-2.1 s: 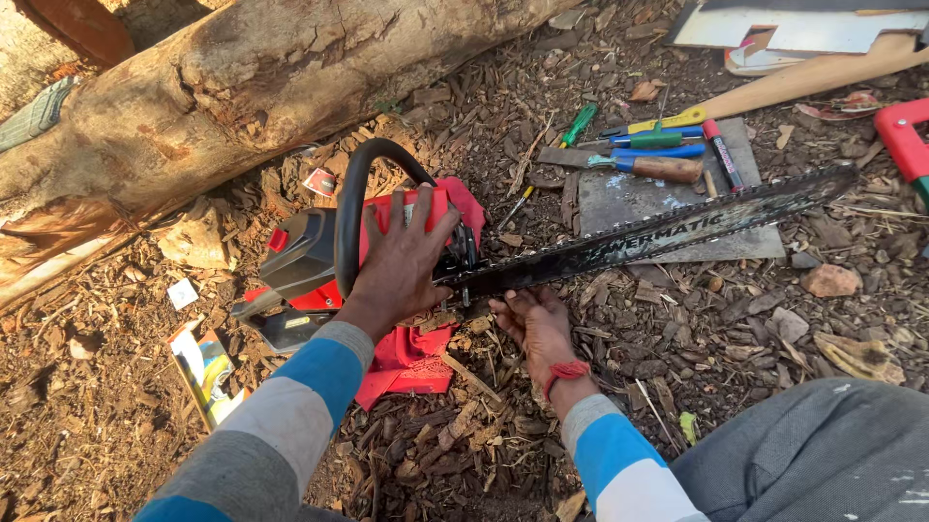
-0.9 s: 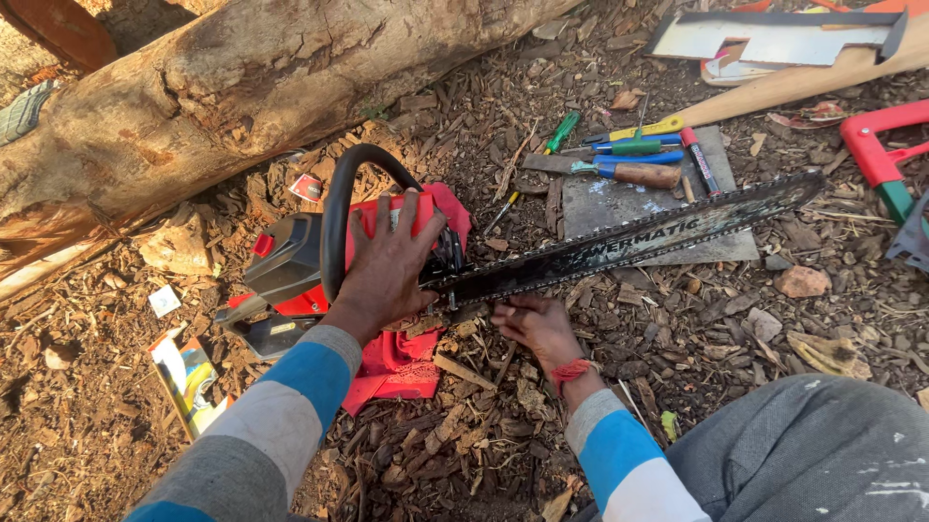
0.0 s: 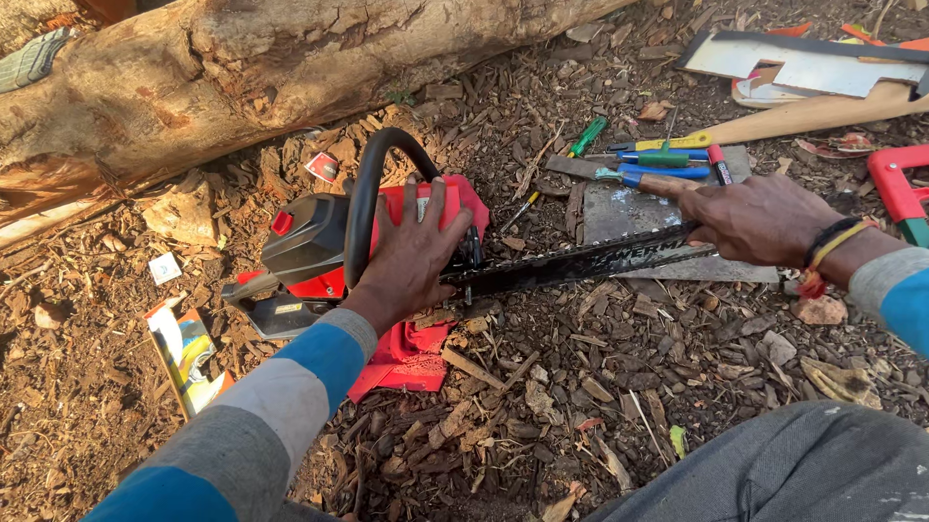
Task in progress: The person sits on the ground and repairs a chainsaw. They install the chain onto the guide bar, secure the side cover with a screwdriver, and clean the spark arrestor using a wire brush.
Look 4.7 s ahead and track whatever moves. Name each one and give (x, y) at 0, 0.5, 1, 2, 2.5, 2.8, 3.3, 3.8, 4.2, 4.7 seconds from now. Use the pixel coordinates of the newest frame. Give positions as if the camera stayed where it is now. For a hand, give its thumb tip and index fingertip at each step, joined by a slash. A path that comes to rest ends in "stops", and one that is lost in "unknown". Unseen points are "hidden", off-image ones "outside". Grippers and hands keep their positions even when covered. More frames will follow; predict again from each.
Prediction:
black chainsaw side cover with hand guard: hidden outside outside outside outside outside (446, 124) (421, 39) (394, 16) outside
chainsaw guide bar with chain: (639, 252) (621, 256) (597, 257) (651, 235) stops
left hand: (447, 295)/(464, 211) (445, 296)/(464, 211) (452, 291)/(458, 205) (640, 188)/(679, 214) (655, 223)/(685, 244) (662, 252)/(654, 246) (367, 104)/(422, 106) (346, 42)/(375, 48) (399, 211)/(374, 217) (405, 224)/(375, 220)
right hand: (691, 239)/(686, 205) (671, 238)/(643, 176) (795, 226)/(794, 220) outside outside outside (618, 236)/(584, 234) (474, 143)/(492, 134) (400, 51)/(439, 43) (420, 47)/(462, 56)

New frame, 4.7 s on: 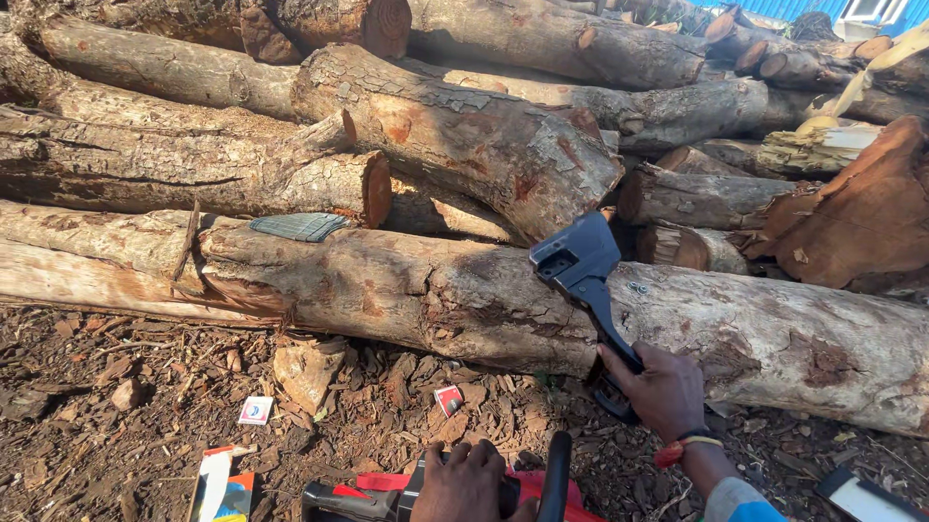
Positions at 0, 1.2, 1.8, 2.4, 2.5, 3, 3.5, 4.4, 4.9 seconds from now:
black chainsaw side cover with hand guard: (595, 297) (642, 400) outside outside outside outside outside outside outside
left hand: (529, 505)/(486, 470) (497, 438)/(488, 406) outside outside outside outside outside outside outside
right hand: (606, 355)/(632, 375) outside/(809, 516) outside outside outside outside outside outside outside

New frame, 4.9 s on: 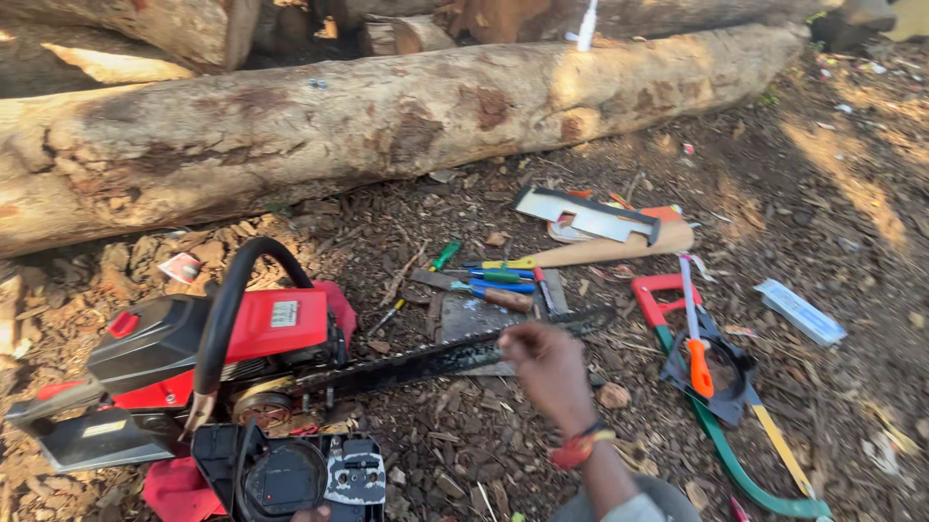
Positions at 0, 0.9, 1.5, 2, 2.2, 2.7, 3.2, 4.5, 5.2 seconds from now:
black chainsaw side cover with hand guard: (298, 476) (360, 495) (345, 478) (334, 497) stops
screwdriver with green handle and yellow shaft: (424, 280) (433, 255) (414, 256) (356, 309) (272, 329) (227, 368) (185, 362) (198, 364) (216, 390)
left hand: (330, 436)/(328, 429) (342, 506)/(340, 496) (297, 465)/(308, 460) (296, 378)/(327, 366) (195, 339)/(267, 307) (187, 345)/(222, 344) (146, 337)/(166, 335) (197, 344)/(221, 321) (192, 338)/(232, 341)
right hand: (507, 343)/(505, 339) (395, 306)/(413, 298) (439, 248)/(434, 245) (403, 337)/(389, 362) (363, 398)/(351, 430) (394, 397)/(407, 403) (375, 397)/(371, 365) (366, 350)/(363, 322) (552, 276)/(539, 285)

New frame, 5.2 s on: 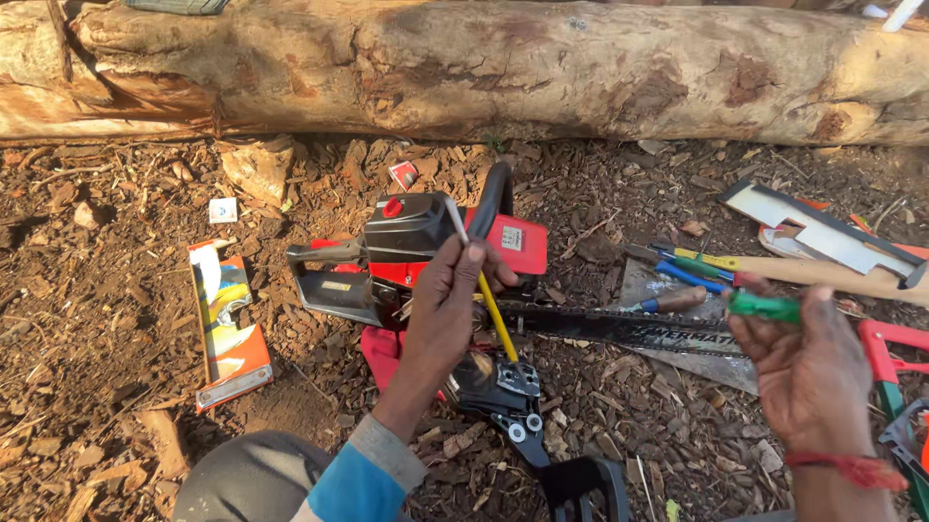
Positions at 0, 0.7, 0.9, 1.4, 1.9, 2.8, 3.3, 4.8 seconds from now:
screwdriver with green handle and yellow shaft: (486, 294) (549, 307) (551, 310) (550, 307) (562, 324) (575, 283) (566, 292) (562, 287)
left hand: (478, 245)/(498, 258) (460, 260)/(479, 265) (465, 261)/(485, 265) (465, 262)/(483, 264) (500, 290)/(519, 291) (530, 337)/(542, 323) (542, 345)/(542, 334) (554, 328)/(544, 316)
right hand: (824, 287)/(798, 293) (670, 344)/(658, 350) (672, 345)/(660, 346) (668, 343)/(657, 347) (645, 350)/(648, 347) (568, 249)/(595, 198) (557, 253)/(590, 210) (564, 232)/(603, 225)

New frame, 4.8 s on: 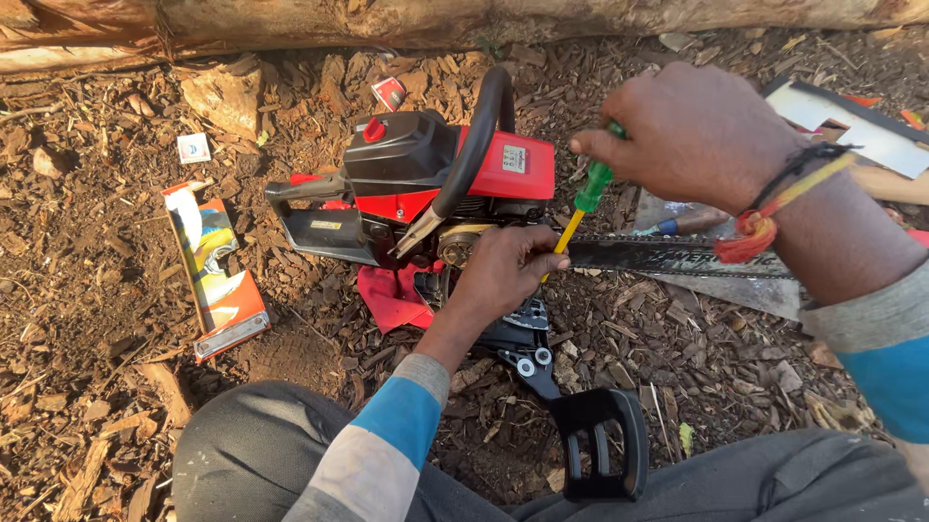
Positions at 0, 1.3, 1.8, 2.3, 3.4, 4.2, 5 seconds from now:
screwdriver with green handle and yellow shaft: (579, 215) (598, 229) (599, 228) (592, 221) (598, 233) (731, 319) (709, 352)
left hand: (571, 260)/(559, 248) (588, 274)/(567, 261) (584, 277)/(559, 253) (581, 278)/(580, 255) (581, 285)/(568, 274) (527, 305)/(520, 296) (512, 300)/(496, 301)
right hand: (584, 148)/(629, 137) (611, 213)/(636, 184) (608, 206)/(636, 199) (606, 218)/(589, 197) (619, 239)/(588, 196) (781, 330)/(770, 311) (535, 337)/(548, 329)

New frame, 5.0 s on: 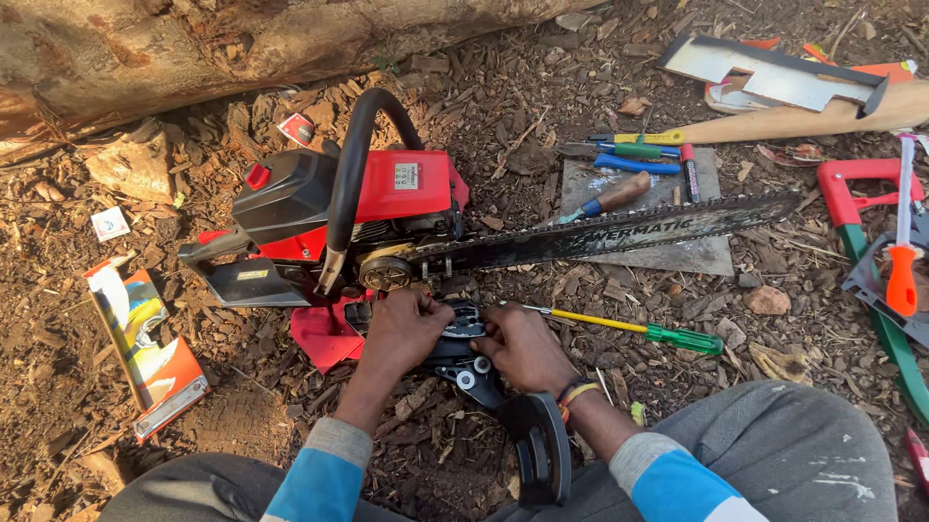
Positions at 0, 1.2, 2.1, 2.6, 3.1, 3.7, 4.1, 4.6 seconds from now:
screwdriver with green handle and yellow shaft: (631, 328) (631, 328) (631, 328) (631, 328) (631, 328) (615, 327) (581, 271) (463, 231)
small metal screw: hidden hidden (471, 314) (498, 305) hidden hidden hidden hidden
left hand: (447, 312)/(435, 317) (434, 301)/(439, 315) (466, 311)/(472, 323) (474, 312)/(483, 317) (429, 316)/(420, 304) (407, 348)/(361, 307) (468, 316)/(461, 275) (461, 289)/(461, 279)
right hand: (476, 345)/(489, 334) (486, 333)/(485, 310) (477, 332)/(473, 306) (504, 307)/(503, 305) (537, 326)/(529, 318) (570, 311)/(579, 307) (519, 290)/(510, 272) (483, 222)/(478, 179)

